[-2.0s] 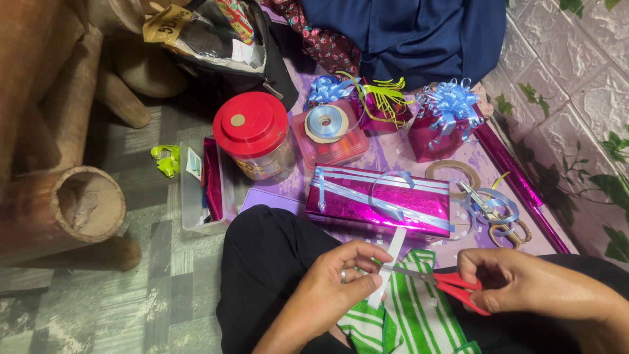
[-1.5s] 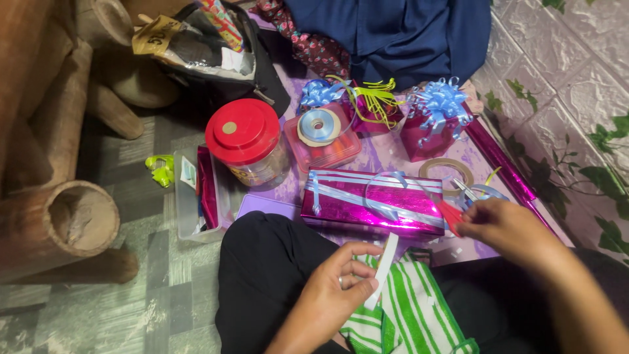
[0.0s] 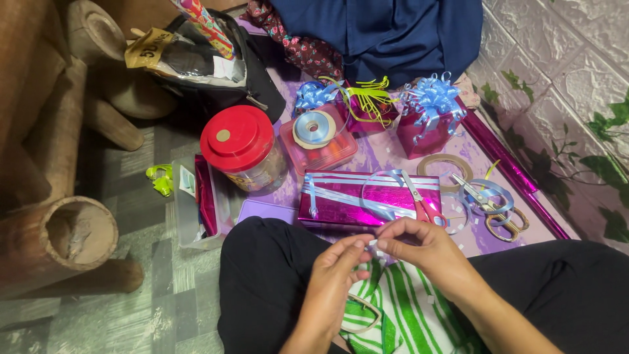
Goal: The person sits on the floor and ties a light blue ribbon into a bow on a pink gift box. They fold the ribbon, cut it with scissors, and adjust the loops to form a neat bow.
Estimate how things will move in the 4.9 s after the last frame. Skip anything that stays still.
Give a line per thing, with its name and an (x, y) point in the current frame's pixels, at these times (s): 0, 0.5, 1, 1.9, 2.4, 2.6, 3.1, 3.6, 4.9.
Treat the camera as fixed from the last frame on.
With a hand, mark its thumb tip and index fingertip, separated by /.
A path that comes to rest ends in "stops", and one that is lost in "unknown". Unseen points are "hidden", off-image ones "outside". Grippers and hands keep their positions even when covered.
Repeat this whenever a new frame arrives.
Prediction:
light blue ribbon bow: (376, 203) (376, 203) (373, 206) (393, 230) (402, 245) (398, 249) (384, 249) (383, 241) (390, 236)
left hand: (359, 245)/(372, 240) (378, 235)/(386, 228) (360, 185)/(359, 175) (387, 211)/(377, 205) (396, 229)/(399, 217) (395, 233)/(398, 227) (384, 245)/(385, 235) (376, 235)/(381, 221) (383, 247)/(384, 242)
right hand: (384, 244)/(381, 242) (401, 236)/(396, 234) (436, 204)/(431, 191) (415, 217)/(415, 186) (408, 226)/(400, 197) (406, 228)/(399, 198) (421, 213)/(445, 172) (387, 251)/(395, 194) (403, 234)/(406, 201)

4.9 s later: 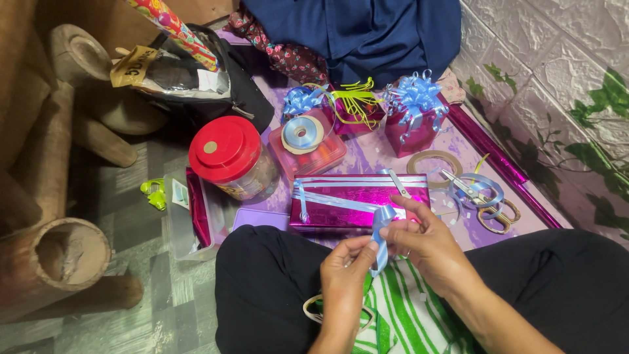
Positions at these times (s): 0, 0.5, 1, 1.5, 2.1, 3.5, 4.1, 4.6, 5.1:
light blue ribbon bow: (380, 236) (374, 245) (375, 249) (375, 257) (374, 260) (369, 252) (371, 247) (365, 252) (363, 252)
left hand: (374, 247)/(374, 242) (369, 238)/(372, 245) (367, 247)/(371, 253) (366, 253)/(367, 257) (366, 258)/(367, 264) (361, 252)/(364, 257) (358, 254)/(359, 243) (360, 260)/(360, 241) (354, 251)/(358, 242)
right hand: (392, 233)/(395, 200) (385, 243)/(385, 206) (386, 249)/(384, 206) (383, 253)/(381, 210) (383, 260)/(377, 213) (378, 249)/(378, 209) (380, 244)/(383, 206) (376, 249)/(377, 209) (375, 253)/(380, 203)

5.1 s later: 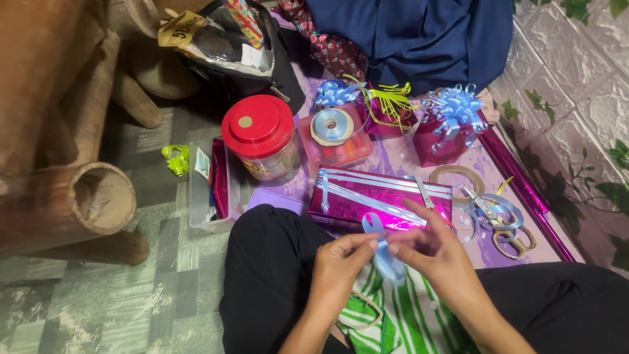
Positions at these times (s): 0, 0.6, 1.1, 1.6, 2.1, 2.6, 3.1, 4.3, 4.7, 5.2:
light blue ribbon bow: (383, 248) (386, 259) (384, 252) (387, 252) (390, 254) (384, 254) (391, 257) (388, 265) (391, 258) (385, 254)
left hand: (375, 246)/(379, 238) (385, 257)/(387, 249) (377, 248)/(381, 243) (376, 248)/(381, 243) (379, 248)/(383, 240) (379, 246)/(376, 239) (388, 251)/(385, 243) (388, 255)/(386, 248) (381, 256)/(386, 245) (384, 251)/(377, 244)
right hand: (395, 250)/(406, 204) (395, 249)/(397, 223) (396, 254)/(393, 252) (394, 248)/(390, 245) (394, 249)/(394, 245) (401, 252)/(393, 240) (397, 254)/(400, 246) (399, 258)/(400, 243) (413, 243)/(406, 236) (401, 249)/(399, 238)

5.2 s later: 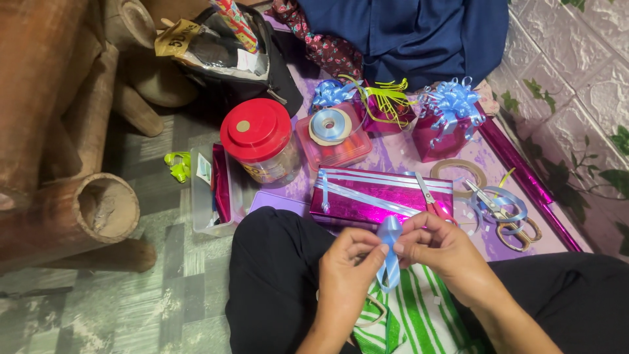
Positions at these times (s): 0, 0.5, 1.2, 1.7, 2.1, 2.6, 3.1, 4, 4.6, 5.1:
light blue ribbon bow: (388, 252) (386, 250) (384, 250) (383, 250) (383, 251) (384, 252) (373, 245) (374, 247) (377, 252) (384, 251)
left hand: (387, 249)/(380, 242) (381, 245)/(377, 236) (378, 244)/(371, 238) (376, 245)/(371, 238) (375, 246)/(371, 239) (379, 250)/(371, 235) (369, 240)/(356, 237) (370, 248)/(373, 242) (373, 247)/(375, 239) (375, 251)/(381, 239)
right hand: (404, 246)/(402, 235) (396, 248)/(398, 237) (391, 250)/(394, 238) (391, 249)/(393, 235) (392, 248)/(393, 235) (392, 248)/(393, 236) (394, 244)/(388, 239) (391, 255)/(378, 245) (391, 261)/(382, 248) (392, 248)/(386, 243)

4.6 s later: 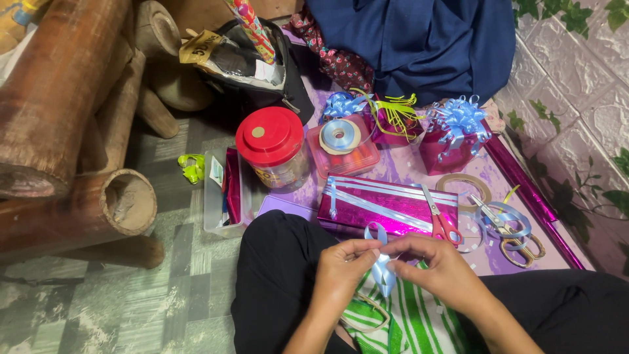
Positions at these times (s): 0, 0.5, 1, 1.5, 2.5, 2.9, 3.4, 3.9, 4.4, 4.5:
light blue ribbon bow: (380, 258) (387, 257) (388, 258) (386, 265) (391, 252) (393, 257) (395, 257) (396, 263) (396, 269) (395, 268)
left hand: (376, 253)/(379, 245) (378, 256)/(385, 245) (382, 253)/(384, 249) (380, 259)/(380, 254) (381, 247)/(388, 245) (389, 257)/(391, 245) (391, 258)/(393, 244) (390, 256)/(380, 238) (390, 255)/(386, 256) (391, 255)/(387, 257)
right hand: (394, 267)/(385, 254) (395, 254)/(390, 249) (392, 256)/(390, 243) (390, 265)/(387, 250) (411, 244)/(401, 255) (410, 251)/(402, 260) (404, 261)/(403, 264) stops

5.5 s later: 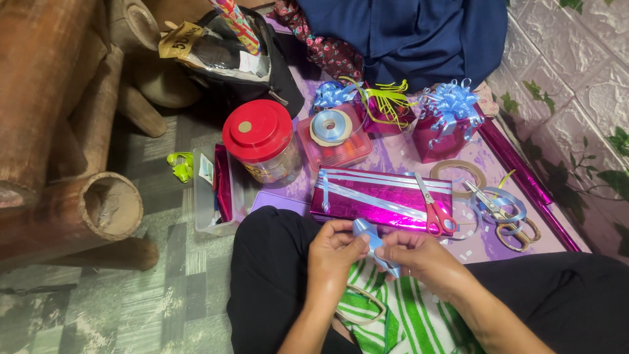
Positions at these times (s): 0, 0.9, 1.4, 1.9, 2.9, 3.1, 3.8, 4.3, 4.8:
light blue ribbon bow: (375, 246) (379, 250) (377, 253) (381, 250) (389, 235) (391, 238) (386, 229) (382, 216) (385, 199)
left hand: (365, 237)/(357, 226) (369, 243)/(364, 227) (373, 247)/(367, 236) (381, 244)/(374, 234) (387, 228)/(382, 217) (391, 234)/(384, 221) (384, 229)/(379, 218) (372, 215)/(371, 209) (383, 203)/(375, 194)
right hand: (383, 251)/(381, 256) (388, 253)/(384, 256) (387, 252)/(385, 258) (401, 229)/(389, 233) (399, 222)/(391, 220) (395, 231)/(391, 202) (406, 203)/(398, 197) (401, 209)/(391, 209) (434, 191)/(427, 186)

